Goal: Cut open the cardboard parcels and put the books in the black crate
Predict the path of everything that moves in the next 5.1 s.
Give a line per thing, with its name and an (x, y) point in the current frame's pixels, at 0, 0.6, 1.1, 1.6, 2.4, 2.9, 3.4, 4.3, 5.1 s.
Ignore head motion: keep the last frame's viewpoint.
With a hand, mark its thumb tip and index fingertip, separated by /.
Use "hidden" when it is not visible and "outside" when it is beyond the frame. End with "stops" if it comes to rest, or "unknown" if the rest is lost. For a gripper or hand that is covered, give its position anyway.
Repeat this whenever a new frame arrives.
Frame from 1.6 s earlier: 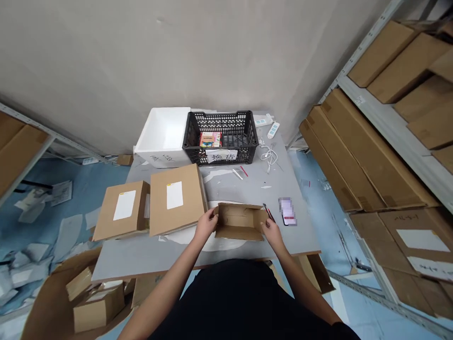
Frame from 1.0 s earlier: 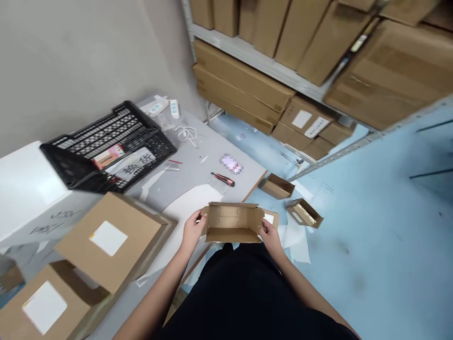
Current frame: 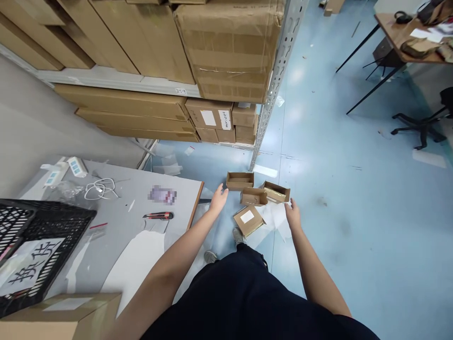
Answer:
large taped cardboard parcel with white labels: (60, 319) (60, 319) (60, 319) (60, 319) outside (90, 313) (95, 294) (103, 288) (117, 287)
left hand: (227, 190)/(222, 185) (187, 243)/(189, 240) outside/(130, 320) outside outside outside outside outside outside
right hand: (285, 204)/(289, 198) (253, 221)/(251, 216) (185, 260)/(187, 251) outside/(83, 336) outside (45, 299)/(55, 291) (45, 284)/(61, 276) (59, 263)/(72, 261) (76, 264)/(86, 259)

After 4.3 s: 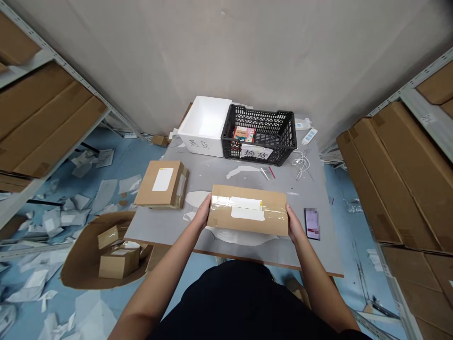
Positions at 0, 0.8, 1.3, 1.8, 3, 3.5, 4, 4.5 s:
large taped cardboard parcel with white labels: (248, 211) (245, 215) (247, 214) (251, 208) (244, 206) (240, 218) (257, 217) (233, 205)
left hand: (211, 193)/(218, 193) (217, 196)/(220, 196) (205, 200)/(212, 198) (213, 192)/(217, 187) (204, 197)/(211, 198) (207, 212)/(207, 208) (220, 216)/(224, 212) (202, 208)/(200, 198)
right hand: (290, 204)/(280, 200) (279, 205)/(274, 200) unknown

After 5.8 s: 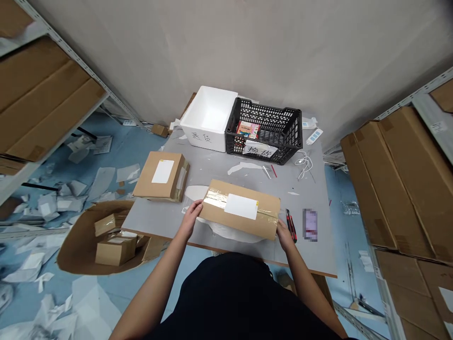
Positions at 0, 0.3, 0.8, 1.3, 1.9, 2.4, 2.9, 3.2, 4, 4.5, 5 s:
large taped cardboard parcel with white labels: (240, 210) (239, 206) (258, 217) (237, 216) (249, 219) (262, 221) (247, 215) stops
red and black utility knife: (291, 226) (291, 226) (291, 226) (291, 226) (291, 226) (291, 226) (291, 226) (298, 223) (309, 232) (147, 263) (111, 247)
left hand: (203, 206)/(204, 202) (200, 205)/(202, 201) (209, 208)/(210, 201) (205, 209)/(203, 197) (209, 207)/(210, 197) (224, 220)/(225, 211) (211, 214)/(208, 205) (211, 215)/(208, 207) stops
right hand: (277, 218)/(273, 215) (264, 220)/(260, 210) (292, 222)/(296, 212) (272, 215)/(267, 209) (273, 221)/(277, 205) (308, 225)/(307, 214) unknown

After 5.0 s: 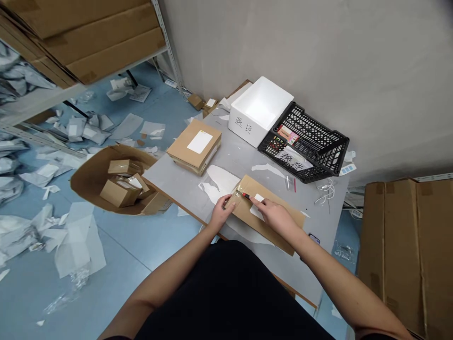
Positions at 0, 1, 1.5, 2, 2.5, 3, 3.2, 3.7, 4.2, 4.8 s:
red and black utility knife: (248, 197) (252, 199) (256, 203) (271, 211) (315, 228) (365, 254) (381, 263) (448, 295) outside (450, 299)
left hand: (234, 204)/(232, 195) (234, 203)/(232, 196) (234, 203)/(232, 195) (233, 203)/(231, 195) (233, 202)/(231, 195) (233, 203)/(231, 195) (234, 202)/(230, 196) (245, 210)/(243, 191) (267, 235)/(278, 216) (264, 237)/(276, 217)
right hand: (264, 211)/(251, 198) (268, 209)/(254, 198) (270, 211)/(255, 199) (282, 220)/(264, 206) (306, 239)/(287, 225) (334, 262)/(311, 243) (339, 268)/(318, 249) (327, 270)/(326, 252) (313, 263)/(313, 247) (313, 265)/(311, 248)

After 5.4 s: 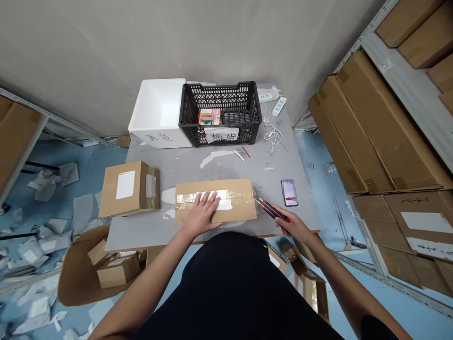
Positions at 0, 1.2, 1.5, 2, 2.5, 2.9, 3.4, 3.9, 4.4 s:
red and black utility knife: (271, 211) (276, 226) (273, 216) (252, 182) (228, 162) (261, 206) (259, 177) (269, 197) (269, 199)
left hand: (223, 224)/(222, 199) (222, 224)/(221, 198) (219, 217)/(219, 195) (205, 198)/(199, 183) (200, 198)/(195, 190) (197, 186)/(190, 172) (200, 214)/(189, 199) (230, 223)/(228, 198) (229, 226)/(229, 200)
right hand: (276, 219)/(271, 204) (279, 232)/(277, 217) (272, 222)/(275, 210) (252, 187)/(255, 178) (232, 169)/(235, 160) (262, 210)/(266, 201) (259, 183)/(262, 173) (271, 206)/(271, 192) (273, 208)/(271, 195)

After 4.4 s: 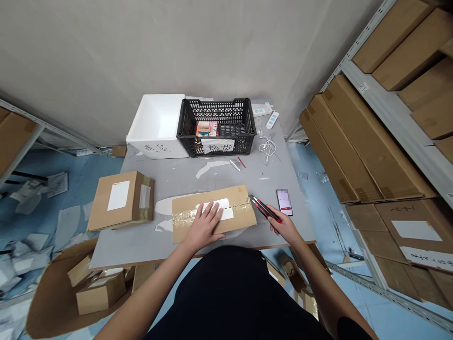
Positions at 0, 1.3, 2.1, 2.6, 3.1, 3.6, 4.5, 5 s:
red and black utility knife: (264, 209) (274, 220) (276, 220) (267, 214) (273, 220) (276, 227) (264, 205) (259, 199)
left hand: (224, 237)/(224, 210) (224, 234)/(222, 209) (224, 235)/(223, 210) (224, 235)/(223, 210) (224, 235)/(222, 210) (225, 235)/(223, 209) (167, 212)/(174, 211) (182, 209)/(188, 210)
right hand: (268, 218)/(266, 205) (278, 228)/(272, 214) (280, 226)/(276, 213) (271, 220)/(267, 208) (276, 226)/(272, 213) (280, 232)/(275, 220) (264, 212)/(268, 208) (248, 198)/(243, 204)

